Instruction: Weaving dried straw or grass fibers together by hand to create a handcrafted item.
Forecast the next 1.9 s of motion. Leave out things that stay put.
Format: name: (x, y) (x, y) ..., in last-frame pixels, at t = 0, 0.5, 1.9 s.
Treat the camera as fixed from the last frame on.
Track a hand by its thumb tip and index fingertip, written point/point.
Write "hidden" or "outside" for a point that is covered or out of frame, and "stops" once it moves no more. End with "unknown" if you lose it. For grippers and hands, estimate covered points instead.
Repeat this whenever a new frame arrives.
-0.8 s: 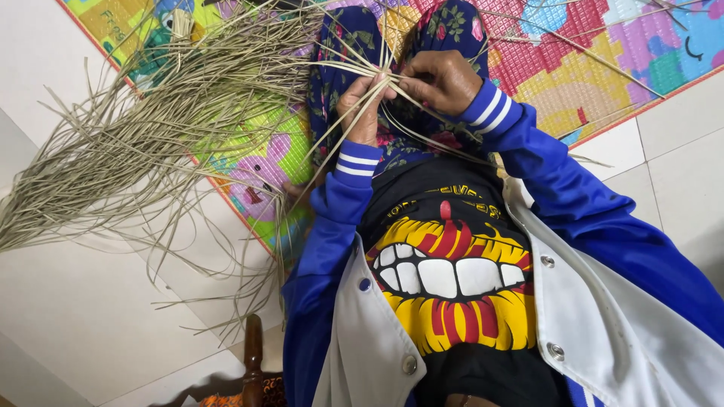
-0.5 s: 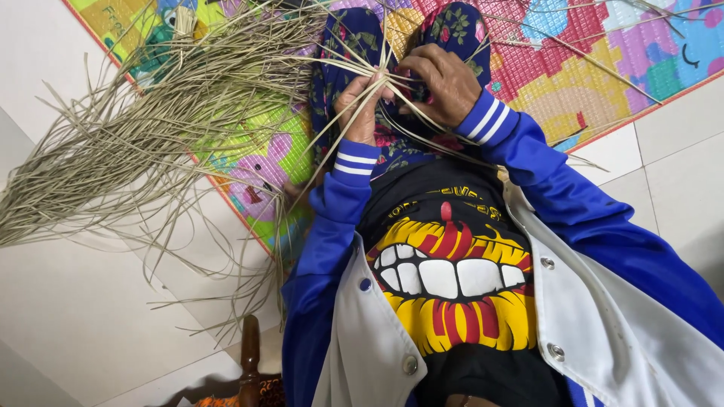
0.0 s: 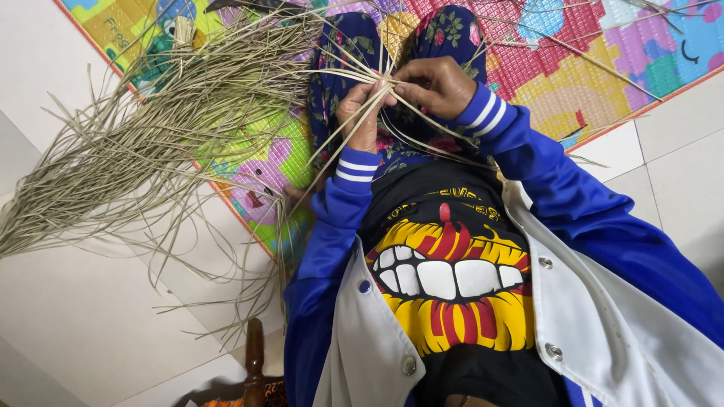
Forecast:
star-shaped woven straw piece: (385, 83) (383, 83) (346, 100)
left hand: (383, 88)/(387, 84) (383, 89)/(386, 86) (344, 105)/(349, 103)
right hand: (398, 93)/(394, 88) (397, 94)/(400, 98) (358, 99)/(361, 104)

